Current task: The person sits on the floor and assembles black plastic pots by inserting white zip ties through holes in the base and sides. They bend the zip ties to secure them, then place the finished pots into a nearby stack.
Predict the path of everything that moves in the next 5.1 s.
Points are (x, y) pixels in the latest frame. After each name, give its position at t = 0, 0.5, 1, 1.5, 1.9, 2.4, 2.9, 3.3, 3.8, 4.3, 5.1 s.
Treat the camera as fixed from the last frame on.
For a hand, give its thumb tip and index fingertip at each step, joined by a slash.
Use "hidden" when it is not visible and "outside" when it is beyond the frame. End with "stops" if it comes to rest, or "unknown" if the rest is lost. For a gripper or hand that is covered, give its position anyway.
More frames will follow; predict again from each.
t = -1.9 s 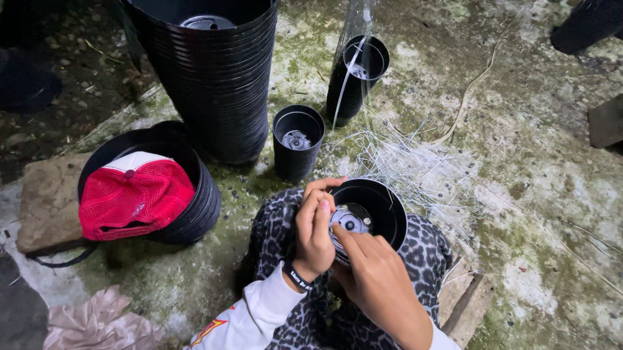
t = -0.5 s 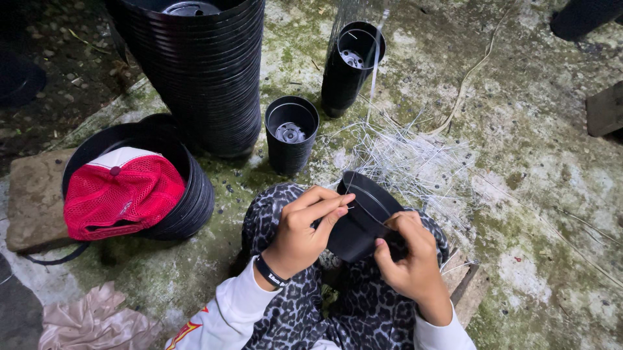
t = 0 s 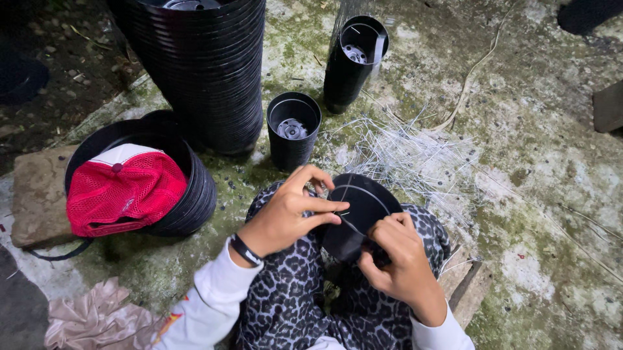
long thin white wire hanger: (358, 136) (322, 139) (321, 135) (316, 144) (326, 142) (327, 148) (339, 135) (342, 122) (342, 121) (343, 119) (391, 131)
left hand: (337, 223)/(346, 206) (333, 240)/(329, 230) (334, 244)/(330, 233) (358, 241)/(347, 234) (367, 238)/(359, 231) (372, 227)/(372, 222) (372, 216)/(369, 215) (375, 213)/(369, 214) (376, 211)/(370, 211) (377, 218)/(375, 215) (355, 251)/(345, 234)
right hand: (366, 249)/(374, 246) (361, 269)/(368, 257) (365, 269)/(371, 260) (379, 246)/(376, 228) (371, 233)/(370, 229) (369, 234)/(372, 227) (365, 238)/(371, 230) (366, 237)/(372, 231) (367, 238)/(373, 232) (373, 242)/(375, 229) (372, 243)/(377, 239)

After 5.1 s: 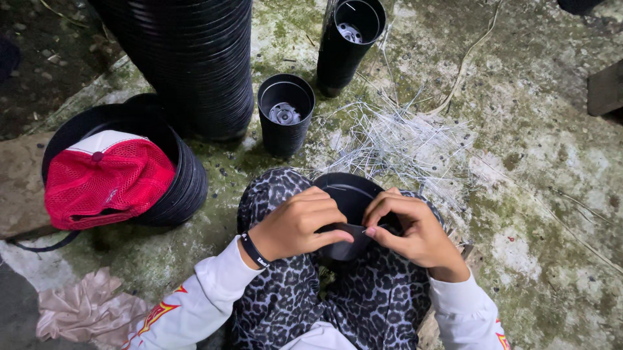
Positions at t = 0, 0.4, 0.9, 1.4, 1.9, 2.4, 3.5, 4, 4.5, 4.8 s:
small black plastic pot: (349, 212) (353, 191) (355, 169) (346, 157) (361, 152) (355, 172) (348, 180) (347, 195) (350, 201) (351, 202)
long thin white wire hanger: (387, 117) (416, 122) (443, 148) (436, 173) (440, 191) (430, 176) (433, 178) (437, 175) (458, 160) (456, 175)
left hand: (350, 241)/(339, 224) (363, 231)/(352, 223) (373, 210)/(363, 208) (383, 198)/(375, 203) (395, 221)/(397, 213) (356, 210)/(353, 202) (359, 220)/(358, 213) (370, 244)/(376, 210) (352, 201)/(353, 196) (352, 202)/(353, 196)
right hand: (367, 233)/(372, 229) (376, 216)/(383, 218) (388, 191)/(386, 190) (390, 172)/(392, 170) (402, 159)/(395, 148) (386, 163)/(380, 159) (377, 171)/(377, 165) (377, 185)/(375, 177) (400, 191)/(395, 180) (380, 247)/(378, 235)

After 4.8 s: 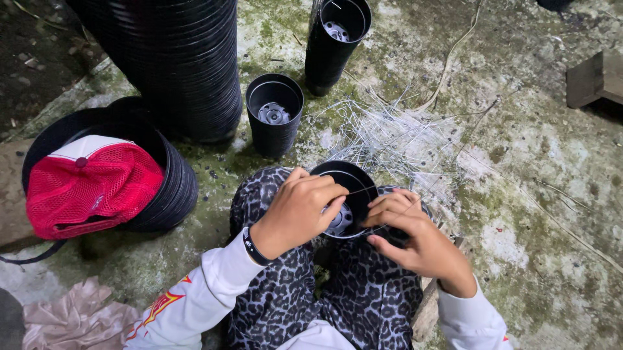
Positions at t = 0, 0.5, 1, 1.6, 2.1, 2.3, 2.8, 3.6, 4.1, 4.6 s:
long thin white wire hanger: (443, 170) (413, 142) (409, 146) (415, 147) (419, 147) (419, 142) (379, 137) (383, 133) stops
left hand: (342, 200)/(343, 195) (347, 239)/(341, 228) (352, 242)/(349, 235) (353, 243)/(354, 241) (353, 246)/(359, 230) (352, 248)/(358, 238) (353, 234)/(347, 229) (333, 231)/(325, 230) (330, 230)/(328, 228) (327, 232)/(333, 222)
right hand: (371, 244)/(369, 232) (362, 241)/(363, 237) (365, 238)/(366, 229) (367, 228)/(370, 228) (371, 233)/(369, 226) (368, 242)/(364, 230) (365, 232)/(369, 225) (343, 239)/(346, 235) (346, 240)/(339, 229) (346, 240)/(340, 225)

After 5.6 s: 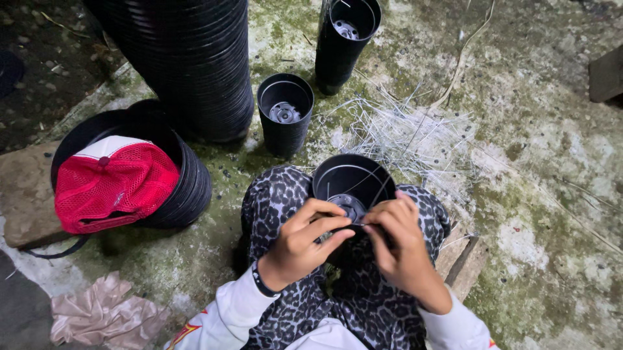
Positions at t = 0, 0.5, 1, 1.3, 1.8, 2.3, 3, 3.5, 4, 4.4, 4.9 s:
small black plastic pot: (353, 192) (365, 202) (370, 156) (363, 163) (345, 201) (346, 212) (344, 218) (349, 219) (347, 222) (347, 223) (371, 166)
long thin white wire hanger: (414, 131) (431, 114) (403, 71) (383, 72) (374, 81) (373, 95) (368, 112) (372, 117) (379, 113) (380, 114) (380, 77)
left hand: (345, 229)/(345, 217) (314, 202)/(323, 191) (351, 183)/(354, 173) (350, 159)/(336, 135) (376, 25)/(379, 56) (386, 46)/(388, 74) (377, 61)/(385, 80) (377, 66)/(379, 98) (399, 52)/(399, 86) (408, 44)/(403, 74) (387, 14)/outside
right hand: (369, 228)/(367, 223) (409, 213)/(410, 215) (362, 203)/(360, 170) (357, 204)/(358, 191) (351, 244)/(355, 230) (332, 259)/(346, 249) (330, 266)/(346, 255) (332, 262)/(329, 245) (326, 266)/(331, 252) (325, 266)/(329, 251) (382, 202)/(360, 179)

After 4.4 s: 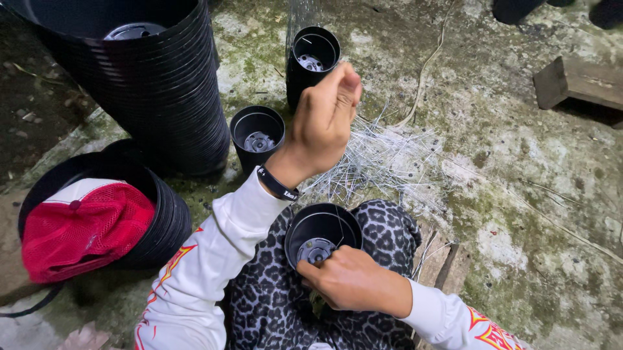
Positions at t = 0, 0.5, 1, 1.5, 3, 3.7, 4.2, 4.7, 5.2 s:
small black plastic pot: (323, 240) (344, 183) (342, 34) (315, 46) stops
long thin white wire hanger: (341, 136) (344, 101) hidden hidden hidden hidden hidden hidden hidden
few thin white wire ties: (424, 255) hidden hidden hidden hidden hidden (414, 268) (426, 252) (466, 206)
left hand: (352, 77)/(355, 101) (333, 52)/(315, 12) (317, 176)/(311, 152) (301, 175)/(295, 153) (294, 194)/(285, 173) (288, 196)/(288, 170) (304, 190)/(307, 163) (309, 185)/(311, 158) (321, 184)/(323, 159)
right hand: (308, 285)/(310, 270) (358, 216)/(335, 196) (344, 69)/(342, 62) (308, 65)/(317, 68) (296, 125)/(292, 113) (429, 174)/(430, 171) (413, 265)/(422, 268) (426, 259)/(428, 260) (457, 212)/(457, 212)

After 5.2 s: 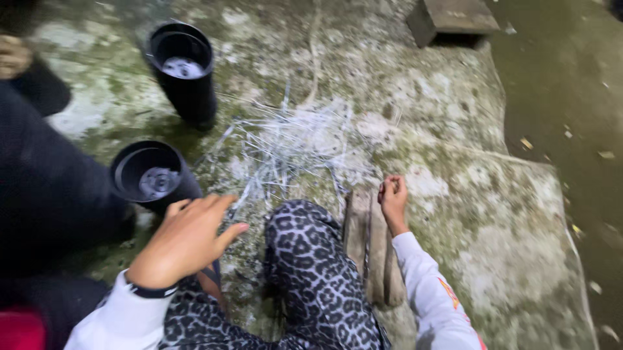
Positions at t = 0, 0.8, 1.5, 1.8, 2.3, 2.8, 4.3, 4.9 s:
few thin white wire ties: (391, 170) (190, 113) (220, 154) (224, 155) (218, 160) (218, 162) (228, 166) (225, 163)
left hand: (244, 226)/(236, 193) (216, 137)/(223, 133) (212, 171)/(207, 166) (226, 178)/(225, 174) (213, 159)/(209, 155) (212, 161)/(212, 158) (227, 182)/(226, 175) (221, 176)/(221, 161)
right hand: (385, 176)/(385, 177) (222, 154)/(216, 156) (235, 143)/(230, 150) (231, 150)/(231, 154) (223, 169)/(230, 167) (224, 174)/(225, 172) (236, 144)/(234, 143) (234, 155)/(229, 157)

